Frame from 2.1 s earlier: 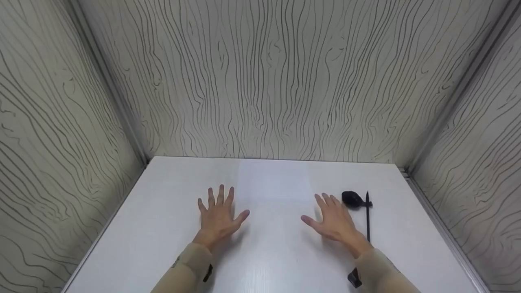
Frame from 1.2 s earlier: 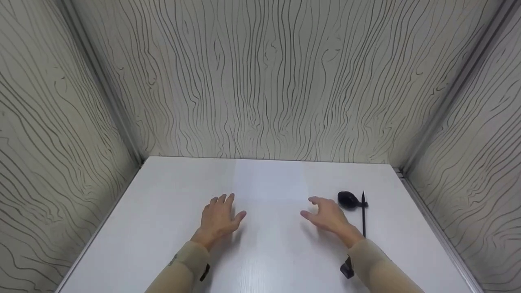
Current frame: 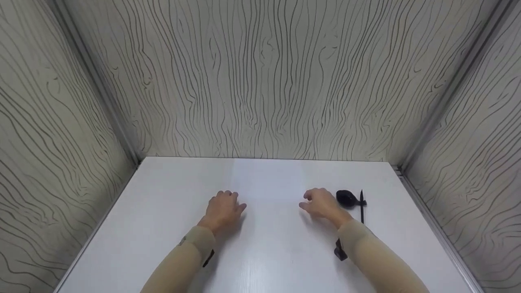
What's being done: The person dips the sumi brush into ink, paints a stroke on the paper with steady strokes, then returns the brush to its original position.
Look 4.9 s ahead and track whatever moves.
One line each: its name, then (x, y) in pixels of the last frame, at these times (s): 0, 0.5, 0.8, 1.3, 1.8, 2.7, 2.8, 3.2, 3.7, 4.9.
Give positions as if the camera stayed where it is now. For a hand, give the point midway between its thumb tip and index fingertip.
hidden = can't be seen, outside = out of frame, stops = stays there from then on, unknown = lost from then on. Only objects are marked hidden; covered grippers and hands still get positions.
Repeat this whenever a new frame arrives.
white sheet of paper: (269, 178) (269, 178) (268, 178) (268, 178) (267, 179) (267, 182) (267, 182) (267, 184) (267, 188) (269, 195)
left hand: (247, 208) (251, 203) (257, 205) (261, 206) unknown
right hand: (308, 208) (304, 203) (299, 203) (292, 206) (291, 209) (290, 214) (290, 215) (290, 217) (291, 222) (293, 232)

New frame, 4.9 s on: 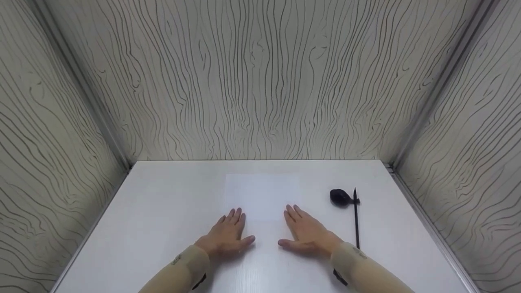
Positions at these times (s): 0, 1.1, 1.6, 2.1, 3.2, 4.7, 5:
white sheet of paper: (263, 196) (265, 205) (266, 208) (267, 211) (271, 213) stops
left hand: (256, 232) (257, 244) (258, 252) (259, 256) stops
right hand: (288, 232) (291, 242) (293, 246) (297, 250) (302, 251) (347, 235) (355, 233)

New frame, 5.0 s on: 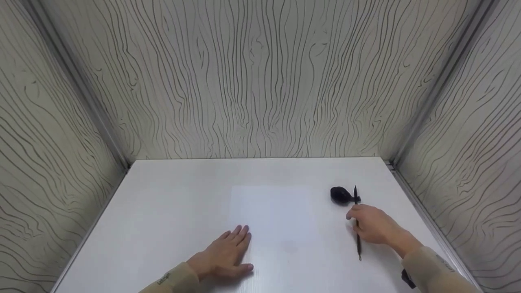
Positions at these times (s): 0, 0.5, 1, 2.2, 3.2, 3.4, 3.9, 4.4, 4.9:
black sumi brush: (357, 220) (357, 219) (357, 220) (354, 218) (357, 202) (361, 195) (368, 180) (378, 171) (378, 173)
right hand: (356, 231) (363, 234) (361, 235) (359, 233) (360, 209) (363, 203) (371, 187) (386, 176) (388, 176)

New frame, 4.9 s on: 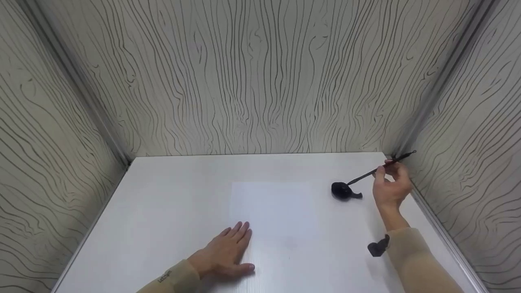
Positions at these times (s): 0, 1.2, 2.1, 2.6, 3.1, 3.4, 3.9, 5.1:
black sumi brush: (379, 168) (370, 176) (368, 172) (361, 172) (358, 173) (362, 173) (372, 172) (366, 170)
right hand: (390, 172) (381, 180) (378, 173) (368, 176) (363, 179) (370, 177) (381, 175) (375, 174)

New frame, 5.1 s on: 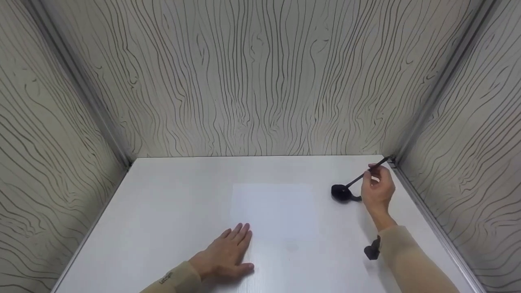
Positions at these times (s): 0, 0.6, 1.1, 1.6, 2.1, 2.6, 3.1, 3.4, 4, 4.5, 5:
black sumi brush: (366, 173) (359, 176) (362, 175) (367, 175) (371, 177) (374, 177) (382, 176) (384, 174) (376, 175) (384, 171) (378, 172)
right hand: (375, 176) (364, 183) (369, 179) (373, 180) (379, 181) (384, 180) (392, 178) (393, 177) (388, 176) (394, 174) (389, 175)

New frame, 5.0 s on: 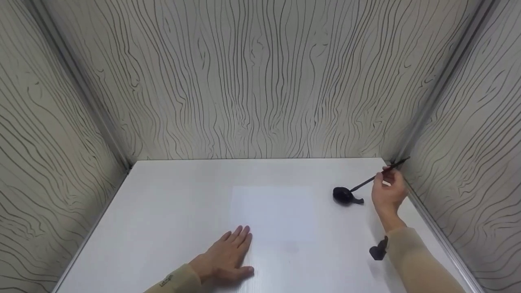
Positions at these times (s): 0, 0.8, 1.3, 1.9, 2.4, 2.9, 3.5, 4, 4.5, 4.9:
black sumi brush: (378, 175) (382, 177) (385, 180) (381, 178) (386, 179) (388, 174) (374, 171) (367, 168) (353, 170) (343, 171)
right hand: (388, 177) (393, 180) (396, 183) (390, 180) (398, 181) (399, 176) (382, 171) (372, 170) (360, 170) (350, 171)

